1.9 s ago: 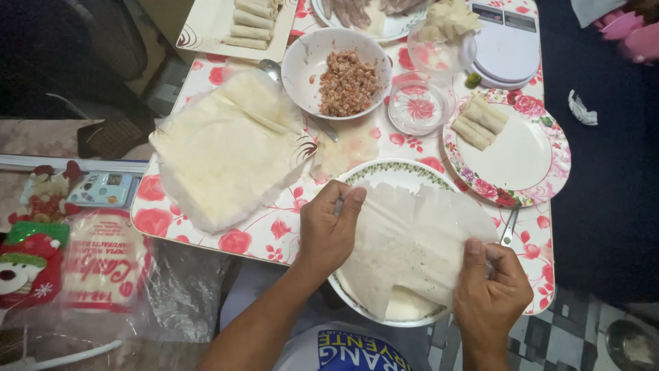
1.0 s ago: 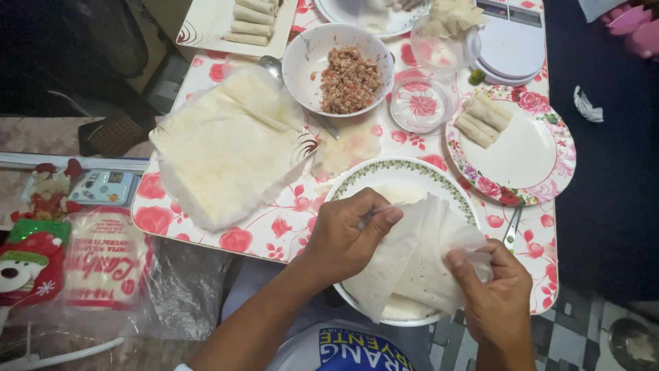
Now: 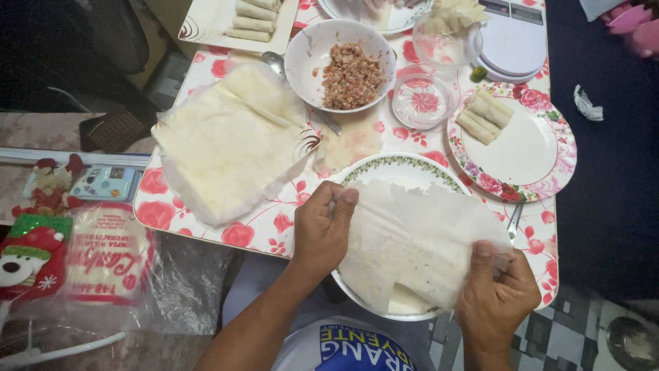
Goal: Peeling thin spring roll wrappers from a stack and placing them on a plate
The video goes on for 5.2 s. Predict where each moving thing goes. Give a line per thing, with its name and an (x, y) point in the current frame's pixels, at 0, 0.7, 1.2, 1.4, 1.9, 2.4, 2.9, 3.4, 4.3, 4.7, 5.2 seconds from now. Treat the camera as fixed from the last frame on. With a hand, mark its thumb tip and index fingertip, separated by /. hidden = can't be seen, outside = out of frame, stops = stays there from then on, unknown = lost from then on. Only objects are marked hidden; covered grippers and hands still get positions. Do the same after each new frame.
thin translucent spring roll wrapper: (386, 241) (380, 245) (381, 249) (394, 244) (393, 243) (400, 238) (385, 235) (381, 233) (373, 228) stops
thin translucent spring roll wrapper: (445, 247) (440, 258) (439, 259) (439, 254) (433, 246) (429, 246) (435, 255) (429, 257) (434, 254) (426, 254) (427, 254)
left hand: (352, 191)/(344, 212) (362, 201)/(354, 210) (394, 201)/(385, 202) (390, 195)/(380, 200) (411, 222)/(403, 224) (408, 213)/(398, 218) (367, 185)/(360, 200) (356, 183)/(350, 199) (345, 178)/(338, 194) (342, 179)/(332, 196) (339, 181)/(333, 194)
right hand: (484, 241)/(477, 254) (473, 268)/(475, 263) (471, 275)/(473, 275) (470, 265)/(472, 267) (466, 258)/(462, 233) (459, 237)/(453, 244) (472, 240)/(465, 246) (465, 244)/(459, 252) (473, 244)/(468, 249) (468, 244)/(462, 252) (469, 246)/(464, 254)

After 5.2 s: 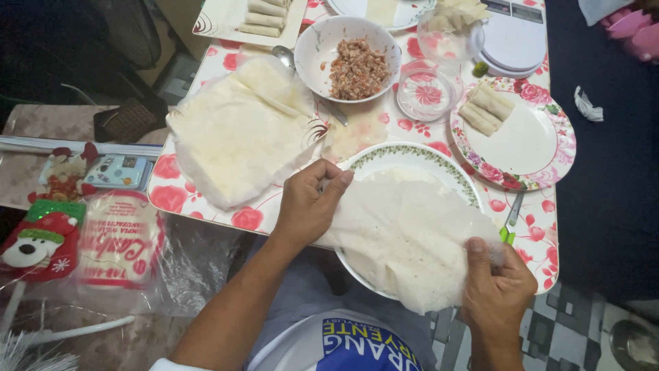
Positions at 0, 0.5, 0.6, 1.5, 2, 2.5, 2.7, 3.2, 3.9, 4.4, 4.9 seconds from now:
thin translucent spring roll wrapper: (379, 221) (378, 223) (379, 224) (379, 221) (393, 210) (440, 217) (432, 212) (412, 211) (378, 215) (375, 210) (365, 205)
thin translucent spring roll wrapper: (435, 246) (436, 247) (437, 249) (441, 249) (475, 236) (454, 239) (448, 234) (430, 235) (441, 243) (448, 242) (455, 240)
left hand: (349, 174)/(343, 187) (348, 174)/(343, 188) (349, 175)/(344, 188) (350, 175)/(344, 187) (369, 161)/(364, 173) (431, 201)/(424, 206) (406, 194)/(401, 199) (416, 195)/(399, 191) (380, 186)/(369, 189) (364, 178)/(355, 187) (343, 171)/(337, 181)
right hand: (475, 240)/(470, 247) (475, 241)/(471, 246) (477, 243)/(472, 247) (480, 241)/(475, 250) (522, 252)/(508, 257) (458, 255)/(470, 220) (458, 224)/(457, 236) (438, 229)/(442, 247) (468, 228)/(460, 240) (478, 227)/(472, 250) (488, 230)/(480, 248)

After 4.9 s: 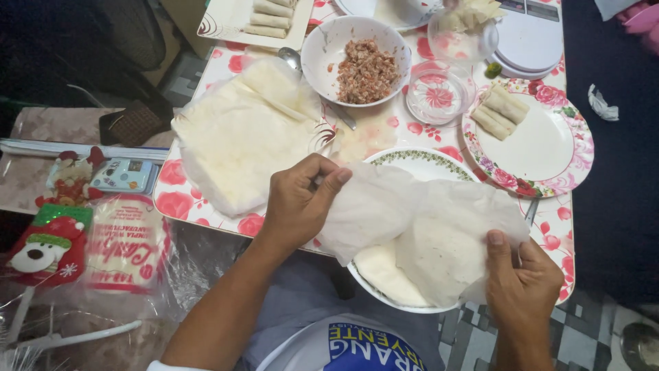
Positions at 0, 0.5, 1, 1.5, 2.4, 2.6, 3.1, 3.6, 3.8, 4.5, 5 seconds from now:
thin translucent spring roll wrapper: (369, 209) (342, 211) (408, 304) (246, 153) (215, 148) (185, 153) (185, 153) (185, 153) (185, 153) (185, 153) hidden
thin translucent spring roll wrapper: (461, 242) (466, 240) (485, 232) (475, 240) (378, 215) (372, 220) (355, 217) (286, 137) (298, 138) (300, 137) (301, 133)
left hand: (346, 173)/(339, 183) (337, 177)/(337, 185) (430, 266)/(410, 260) (274, 97)/(266, 106) (243, 134)/(233, 108) (238, 128)/(229, 108) (238, 157)/(221, 117) (207, 166)/(188, 145) (199, 177)/(179, 154) (194, 194)/(178, 175) (201, 215)/(185, 191)
right hand: (496, 232)/(488, 251) (502, 235)/(491, 241) (506, 242)/(501, 249) (513, 264)/(502, 257) (392, 210)/(395, 212) (381, 211)/(384, 213) (352, 207)/(353, 215) (295, 115)/(300, 119) (305, 126)/(318, 121) (313, 128)/(331, 105) (405, 157)/(426, 125)

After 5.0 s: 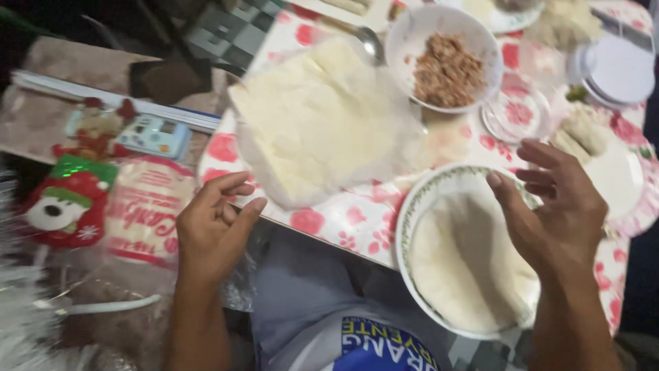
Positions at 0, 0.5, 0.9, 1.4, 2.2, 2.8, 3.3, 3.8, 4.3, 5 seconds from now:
left hand: (261, 201)/(246, 173) (449, 306)/(451, 270) (466, 321)/(485, 290) (472, 307)/(478, 290) (462, 292)/(465, 284) (430, 275)/(431, 263) (424, 274)/(423, 261) (427, 274)/(425, 261) (429, 270)/(430, 256) (456, 285)/(467, 282)
right hand: (494, 177)/(527, 147) (534, 331)/(569, 300) (520, 328)/(549, 305) (523, 324)/(541, 300) (518, 311)/(535, 289) (461, 304)/(482, 283) (451, 297)/(466, 280) (462, 290)/(463, 288) (455, 293)/(460, 286) (466, 291)/(466, 292)

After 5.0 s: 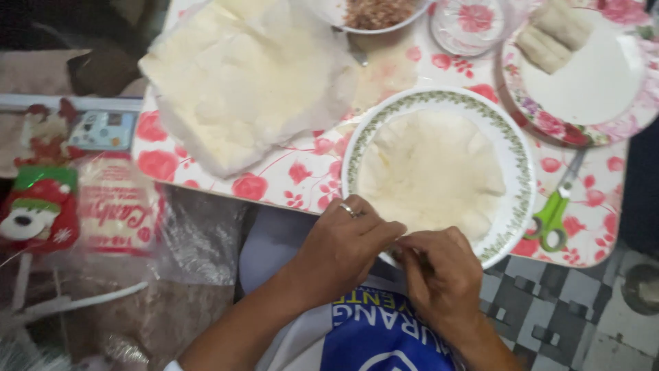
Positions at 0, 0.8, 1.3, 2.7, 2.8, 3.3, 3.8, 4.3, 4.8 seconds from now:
left hand: (389, 237)/(401, 232) (372, 208)/(384, 202) (435, 246)/(437, 227) (442, 240)/(448, 226) (442, 241)/(448, 225) (440, 242)/(445, 226) (440, 242)/(447, 225) (446, 245)/(449, 227) (454, 222)/(467, 215)
right hand: (404, 241)/(402, 243) (470, 248)/(488, 231) (473, 238)/(482, 223) (462, 238)/(471, 223) (458, 237)/(471, 222) (463, 238)/(472, 222) (463, 236)/(467, 220) (464, 233)/(470, 215) (467, 231)/(484, 215)

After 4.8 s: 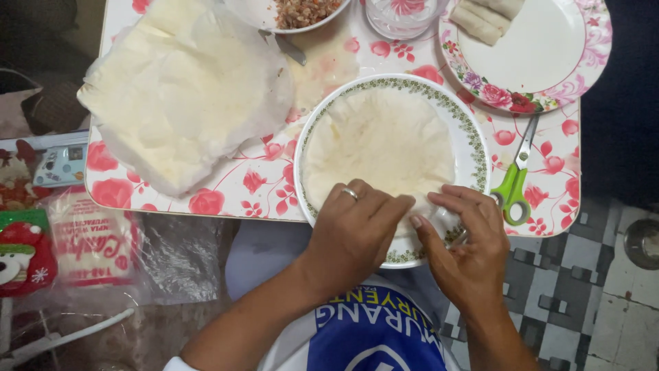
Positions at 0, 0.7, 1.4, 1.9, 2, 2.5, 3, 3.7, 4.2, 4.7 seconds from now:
left hand: (398, 210)/(409, 201) (391, 201)/(395, 183) (388, 197)/(391, 182) (385, 193)/(387, 178) (385, 193)/(387, 178) (389, 199)/(390, 184) (389, 204)/(394, 185) (391, 201)/(404, 196) (388, 198)/(395, 178) (398, 196)/(389, 196)
right hand: (420, 217)/(433, 198) (411, 226)/(420, 211) (401, 223)/(410, 205) (384, 237)/(388, 225) (379, 234)/(385, 223) (387, 239)/(395, 221) (391, 236)/(405, 218) (395, 233)/(402, 222) (395, 231)/(405, 217) (401, 230)/(415, 214)

